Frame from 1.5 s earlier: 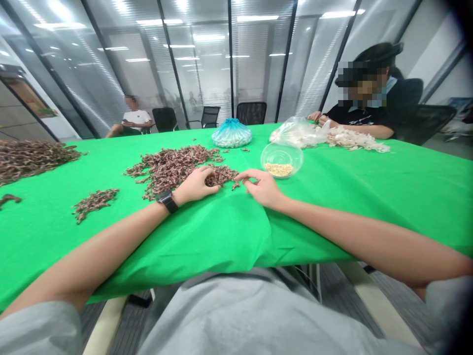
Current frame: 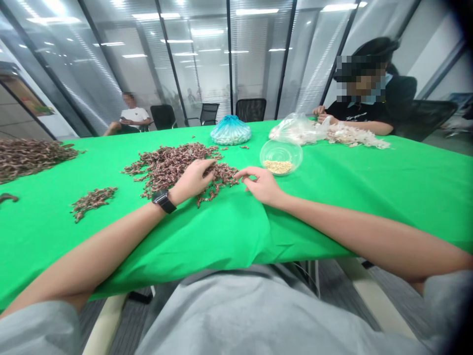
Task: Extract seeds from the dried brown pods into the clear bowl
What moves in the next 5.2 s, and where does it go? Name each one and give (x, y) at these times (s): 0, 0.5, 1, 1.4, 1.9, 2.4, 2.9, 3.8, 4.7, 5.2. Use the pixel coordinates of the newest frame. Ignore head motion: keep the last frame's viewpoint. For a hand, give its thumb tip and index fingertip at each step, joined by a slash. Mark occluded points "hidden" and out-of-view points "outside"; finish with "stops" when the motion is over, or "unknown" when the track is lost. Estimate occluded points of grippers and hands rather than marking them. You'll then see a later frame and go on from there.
left hand: (214, 173)/(219, 162) (227, 193)/(230, 176) (216, 172)/(220, 163) (222, 187)/(226, 182) (221, 185)/(227, 179) (222, 186)/(228, 181) (221, 186)/(227, 181) (227, 190)/(230, 178) (222, 183)/(227, 179) (225, 191)/(230, 189)
right hand: (243, 180)/(234, 178) (244, 180)/(233, 178) (245, 180)/(234, 177) (241, 185)/(229, 176) (237, 191)/(228, 184) (238, 189)/(230, 188) (238, 190)/(233, 191) (236, 186)/(236, 183) (242, 182)/(234, 179) (258, 178)/(254, 180)

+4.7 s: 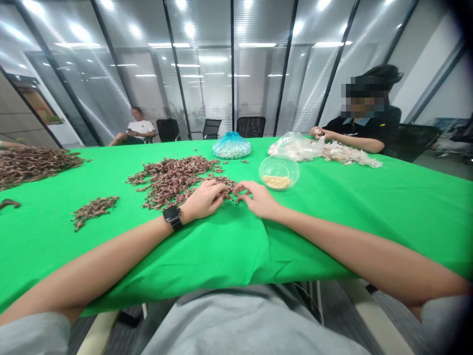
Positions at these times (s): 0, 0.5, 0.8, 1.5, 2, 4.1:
left hand: (224, 196)/(228, 192) (226, 204)/(231, 202) (227, 204)/(231, 202) (227, 204)/(230, 202) (227, 204)/(230, 203) (218, 227)/(208, 230)
right hand: (243, 196)/(234, 192) (258, 192)/(254, 194) (266, 202)/(264, 200) (273, 210)/(272, 209) (276, 207)/(271, 208) (274, 210)/(271, 203)

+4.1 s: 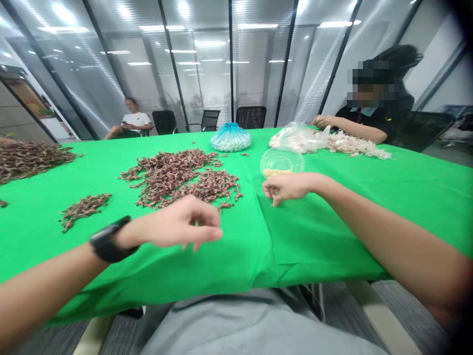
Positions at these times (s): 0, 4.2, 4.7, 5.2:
left hand: (214, 230)/(204, 232) (220, 186)/(211, 204) (232, 208)/(230, 205) (231, 194)/(233, 198)
right hand: (275, 207)/(272, 200) (265, 195)/(267, 200) (275, 209)/(271, 204) (272, 204)/(275, 205)

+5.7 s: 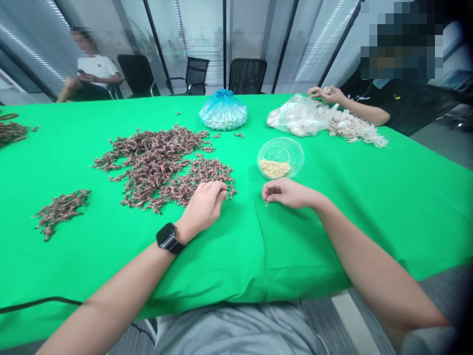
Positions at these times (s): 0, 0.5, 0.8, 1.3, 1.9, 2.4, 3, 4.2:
small dried brown pod: hidden (232, 196) (232, 192) (232, 181) stops
left hand: (226, 193)/(227, 196) (232, 200)/(232, 199) (230, 188)/(230, 189) (231, 176)/(230, 180) (230, 192)/(232, 191) (229, 191)/(230, 192) (227, 191)/(230, 189) (227, 187)/(233, 183)
right hand: (268, 201)/(266, 202) (265, 201)/(264, 200) (245, 188)/(245, 185) (231, 185)/(234, 184) (231, 187)/(235, 185) (230, 185)/(232, 186) (229, 185)/(232, 189) (230, 185)/(234, 191)

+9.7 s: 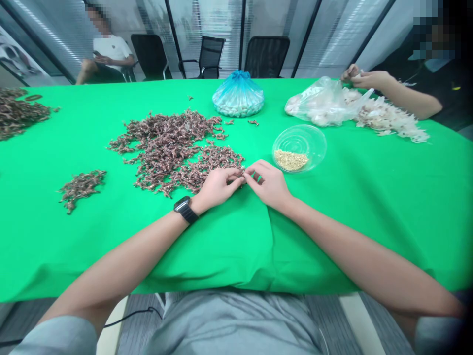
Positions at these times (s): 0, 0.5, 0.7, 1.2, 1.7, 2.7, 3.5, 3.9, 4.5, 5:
left hand: (245, 179)/(245, 183) (245, 180)/(243, 183) (245, 181)/(244, 183) (244, 181)/(246, 180) (239, 172)/(240, 180) (244, 178)/(246, 170) stops
right hand: (246, 175)/(245, 178) (245, 177)/(244, 180) (244, 177)/(245, 180) (242, 178)/(245, 176) (242, 177)/(241, 171) (246, 173)/(243, 170) (277, 198)/(275, 195) (278, 201)/(279, 200) (279, 196)/(282, 195) (267, 184)/(269, 179)

